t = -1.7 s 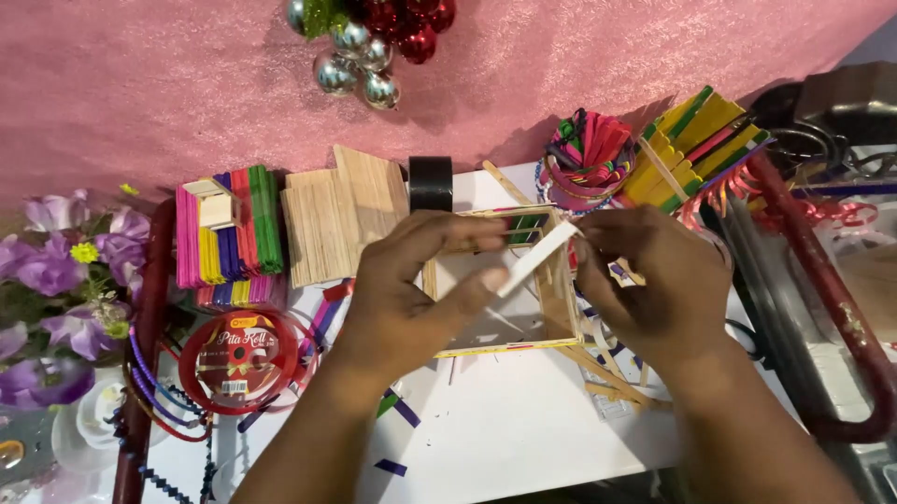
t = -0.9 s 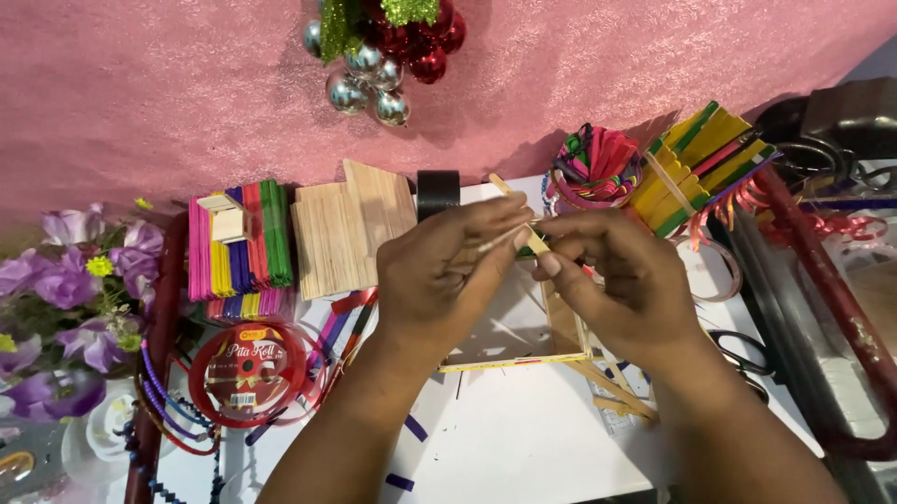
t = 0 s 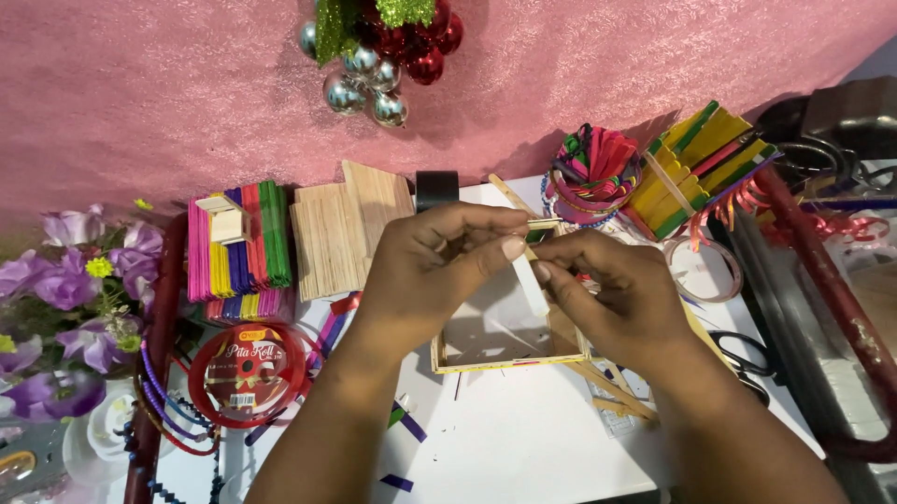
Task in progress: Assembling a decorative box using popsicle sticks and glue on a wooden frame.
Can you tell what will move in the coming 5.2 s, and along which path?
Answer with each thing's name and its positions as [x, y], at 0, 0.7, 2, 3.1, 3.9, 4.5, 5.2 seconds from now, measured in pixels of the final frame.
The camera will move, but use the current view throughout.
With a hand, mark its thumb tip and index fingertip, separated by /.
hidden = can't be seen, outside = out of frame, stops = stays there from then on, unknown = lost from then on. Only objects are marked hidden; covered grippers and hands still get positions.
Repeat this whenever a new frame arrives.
angled plain popsicle stick piece: [524, 272] [517, 255] [496, 172] [475, 280] [511, 306] [538, 325] [538, 292]
small metal clippers: hidden hidden [686, 314] hidden [639, 309] [722, 288] [707, 280]
left hand: [518, 245]/[522, 223] [514, 243]/[527, 223] [499, 258]/[495, 195] [495, 241]/[514, 220] [631, 356]/[599, 291] [566, 302]/[584, 289] [499, 280]/[554, 219]
right hand: [543, 269]/[532, 257] [577, 265]/[584, 203] [684, 329]/[683, 296] [682, 318]/[656, 260] [627, 327]/[586, 292] [657, 291]/[662, 288] [634, 296]/[637, 231]

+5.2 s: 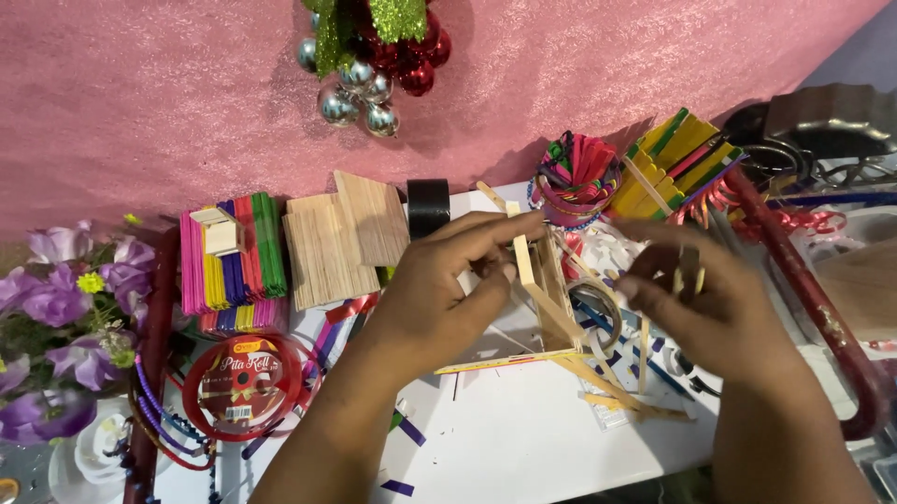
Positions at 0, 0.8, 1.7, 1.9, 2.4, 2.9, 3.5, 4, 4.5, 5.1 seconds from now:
angled plain popsicle stick piece: [533, 290] [532, 276] [524, 249] [522, 249] [522, 251] [520, 248] [516, 239] stops
small metal clippers: [688, 274] [601, 257] [552, 265] [550, 269] [549, 271] [542, 267] [534, 259] stops
left hand: [496, 280]/[545, 221] [529, 286]/[544, 261] [526, 269]/[520, 237] [521, 265]/[514, 224] [521, 267]/[513, 238] [524, 266]/[514, 234] [513, 253]/[507, 224] stops
right hand: [621, 292]/[622, 231] [549, 278]/[540, 287] [573, 283]/[538, 227] [570, 286]/[534, 232] [562, 283]/[527, 245] [560, 281]/[526, 239] [552, 275]/[526, 233] [545, 270]/[523, 230] [548, 269]/[524, 234] [546, 271]/[518, 234]

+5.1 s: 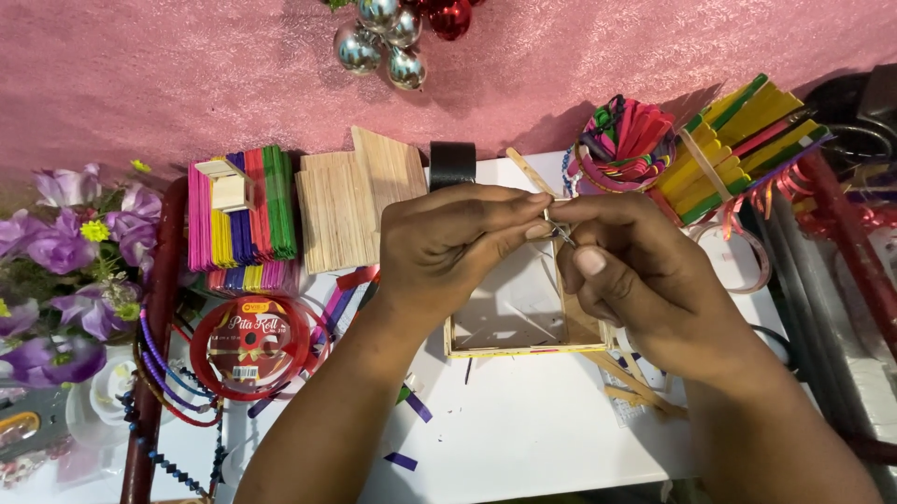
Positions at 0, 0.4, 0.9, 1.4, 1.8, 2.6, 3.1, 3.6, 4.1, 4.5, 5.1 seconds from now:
angled plain popsicle stick piece: [547, 216] [547, 216] [547, 216] [548, 218] [548, 224] [556, 267] [555, 267] [558, 245] [562, 251] [571, 260] [517, 286]
small metal clippers: [568, 239] [568, 240] [566, 237] [578, 240] [585, 254] [639, 244] [624, 281] [630, 264] [627, 265] [631, 271] [607, 245]
left hand: [540, 230]/[539, 203] [537, 227]/[539, 205] [537, 227]/[540, 206] [546, 236]/[537, 205] [541, 237]/[536, 208] [538, 234]/[539, 211] [514, 213]/[491, 196] [522, 206]/[534, 141] [551, 231]/[571, 224] [563, 263]/[586, 220] [556, 239]/[559, 231]
right hand: [585, 260]/[554, 214] [585, 261]/[551, 215] [585, 260]/[555, 212] [592, 254]/[560, 214] [597, 253]/[565, 221] [597, 257]/[570, 217] [585, 289]/[561, 274] [586, 273]/[580, 262] [579, 265]/[580, 273] [584, 276]/[586, 292] [624, 263]/[605, 185]

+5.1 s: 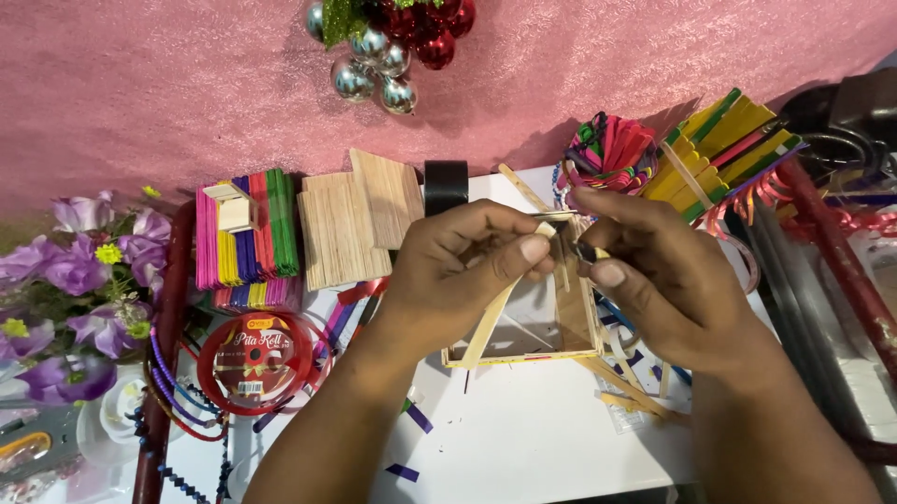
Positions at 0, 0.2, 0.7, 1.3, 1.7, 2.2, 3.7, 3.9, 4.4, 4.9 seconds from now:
angled plain popsicle stick piece: [505, 294] [500, 301] [501, 304] [504, 312] [498, 317] [471, 338] [504, 300] [502, 292] [536, 301] [514, 305]
small metal clippers: [589, 253] [586, 258] [577, 261] [581, 264] [578, 272] [573, 284] [638, 220] [625, 229] [590, 255] [613, 251]
left hand: [539, 249]/[543, 242] [540, 253]/[544, 252] [542, 258]/[545, 258] [547, 266]/[553, 268] [548, 274]/[552, 277] [545, 294]/[552, 292] [533, 264]/[543, 247] [532, 260]/[546, 222] [565, 274]/[572, 235] [545, 249]/[556, 244]
right hand: [605, 270]/[585, 198] [599, 277]/[583, 208] [585, 274]/[567, 216] [589, 281]/[573, 222] [588, 285]/[568, 230] [587, 298]/[561, 246] [601, 232]/[594, 179] [617, 232]/[608, 148] [614, 271]/[589, 171] [621, 273]/[582, 210]

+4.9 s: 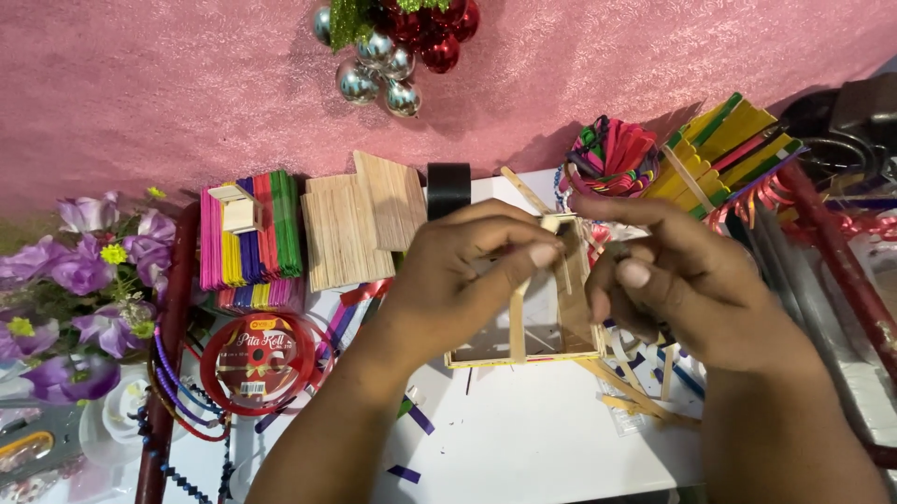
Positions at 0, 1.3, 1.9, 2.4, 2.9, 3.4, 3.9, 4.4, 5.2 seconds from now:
angled plain popsicle stick piece: [517, 305] [533, 283] [597, 271] [590, 272] [588, 291] [583, 289] [600, 317] [580, 274] [554, 290]
small metal clippers: [617, 252] [639, 244] [642, 248] [638, 246] [631, 268] [642, 258] [637, 271] [656, 268] [619, 254]
left hand: [549, 250]/[559, 244] [542, 250]/[555, 237] [423, 180]/[424, 180] [364, 213]/[380, 179] [552, 253]/[557, 239] [545, 256]/[550, 235] [561, 285]/[584, 254] [582, 289]/[578, 272] [554, 261]/[559, 218]
right hand: [624, 273]/[585, 211] [591, 257]/[578, 238] [595, 247]/[608, 262] [591, 245]/[608, 260] [577, 277]/[576, 266] [589, 277]/[592, 259] [587, 297]/[582, 281] [600, 277]/[595, 252] [640, 268]/[568, 231]

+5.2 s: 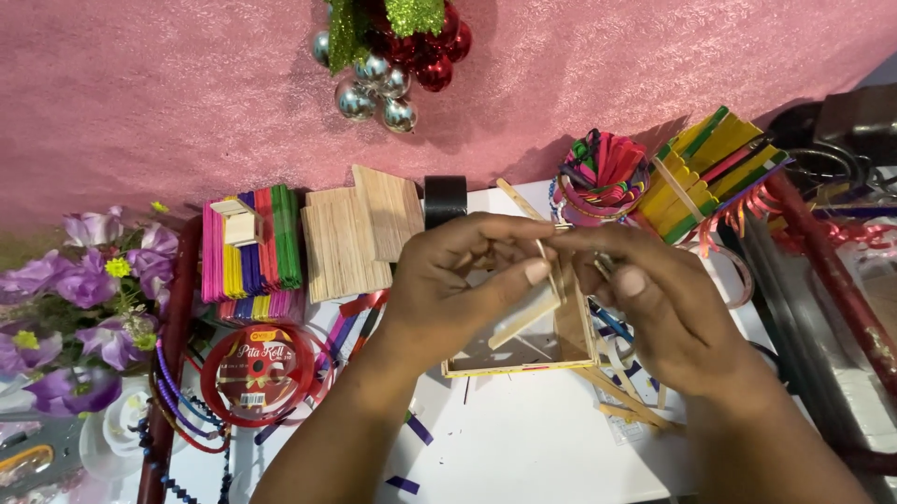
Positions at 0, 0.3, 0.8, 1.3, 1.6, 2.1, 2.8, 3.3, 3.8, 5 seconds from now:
angled plain popsicle stick piece: [544, 300] [538, 267] [547, 277] [544, 275] [544, 276] [544, 276] [545, 275] [546, 276] [547, 261] [549, 260]
small metal clippers: [605, 265] [584, 261] [572, 270] [565, 268] [565, 269] [565, 269] [564, 267] [565, 265] [567, 267] [577, 277]
right hand: [624, 278]/[557, 242] [588, 287]/[574, 206] [595, 284]/[561, 251] [586, 284]/[556, 250] [587, 283]/[554, 249] [587, 283]/[554, 250] [583, 280]/[551, 250] [586, 279]/[552, 250] stops

